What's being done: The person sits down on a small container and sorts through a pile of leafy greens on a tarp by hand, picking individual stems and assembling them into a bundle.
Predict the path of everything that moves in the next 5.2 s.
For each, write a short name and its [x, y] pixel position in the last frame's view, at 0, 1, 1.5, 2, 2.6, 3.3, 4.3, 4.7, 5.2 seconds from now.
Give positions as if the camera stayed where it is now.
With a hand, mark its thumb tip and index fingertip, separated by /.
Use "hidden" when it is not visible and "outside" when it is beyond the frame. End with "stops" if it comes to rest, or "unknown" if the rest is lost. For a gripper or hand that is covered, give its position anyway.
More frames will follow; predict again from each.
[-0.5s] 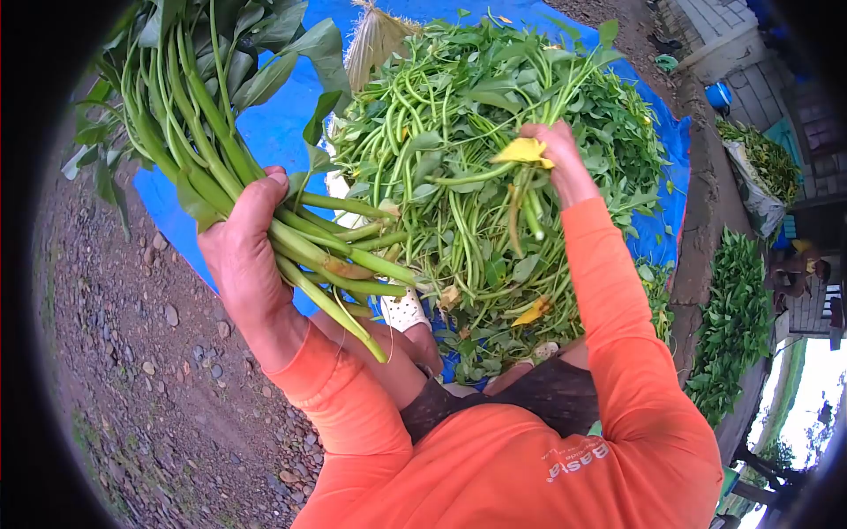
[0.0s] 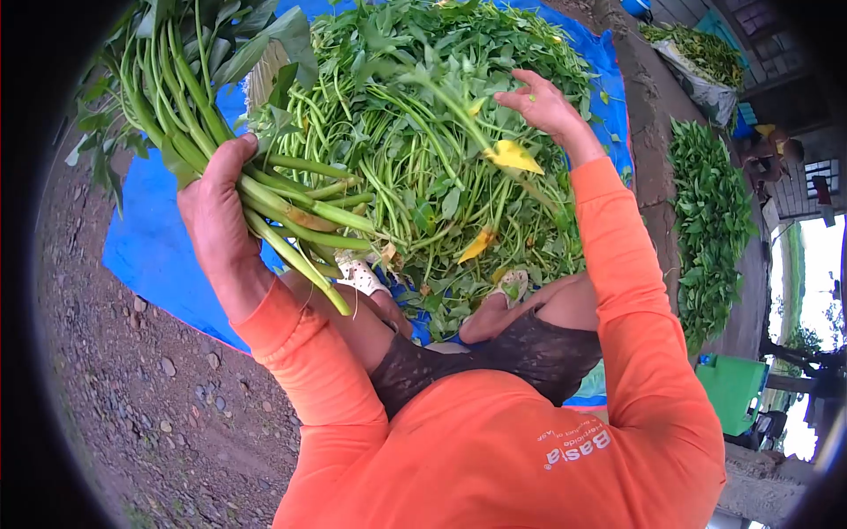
bundle of leafy green stems: [205, 132] [285, 176] [296, 177] [382, 174] [392, 185] [384, 174] [394, 174] [375, 164] [362, 166]
handful of stems with a yellow leaf: [457, 108] [447, 130] hidden hidden hidden hidden hidden hidden hidden
thick leafy green stem: hidden [446, 150] [469, 136] [440, 164] [419, 168] hidden hidden hidden hidden
left hand: [244, 135]/[240, 134] [322, 198]/[324, 200] [341, 199]/[336, 196] [417, 193]/[419, 197] [426, 207]/[422, 203] [417, 209]/[397, 198] [429, 203]/[414, 193] [405, 190]/[408, 194] [389, 189]/[391, 194]
right hand: [498, 99]/[515, 78] [486, 193]/[489, 182] [551, 184]/[543, 178] [482, 228]/[482, 210] [441, 220]/[448, 211] [516, 175]/[517, 165] [455, 246]/[456, 245] [535, 229]/[533, 221] [516, 263]/[512, 262]

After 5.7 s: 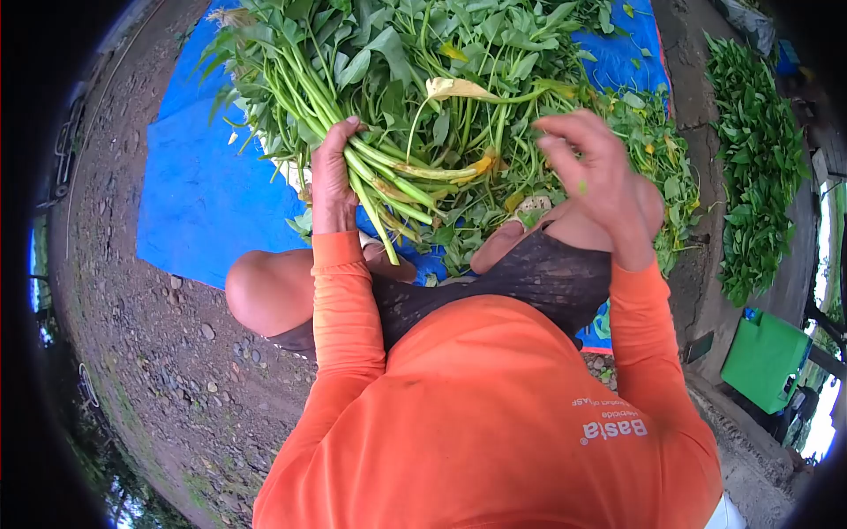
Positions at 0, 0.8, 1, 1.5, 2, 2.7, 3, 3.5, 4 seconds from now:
bundle of leafy green stems: [318, 103] [280, 119] [286, 113] [282, 118] [314, 108] [339, 115] [368, 111] [353, 107] [273, 128]
long curved green stem: [463, 90] [463, 90] [445, 78] [449, 11] outside [353, 105] hidden hidden hidden
left hand: [349, 121]/[358, 126] [316, 124]/[319, 128] [327, 124]/[332, 128] [325, 136]/[321, 132] [357, 125]/[348, 121] [373, 130]/[373, 124] [397, 140]/[381, 126] [392, 142]/[382, 124] [320, 137]/[309, 132]
right hand: [551, 148]/[546, 124] [542, 95]/[541, 85] [460, 101]/[457, 95] [446, 27]/[452, 24] [499, 26]/[498, 6] [410, 161]/[403, 145] [414, 141]/[406, 131] [384, 115]/[384, 110] [491, 72]/[492, 60]

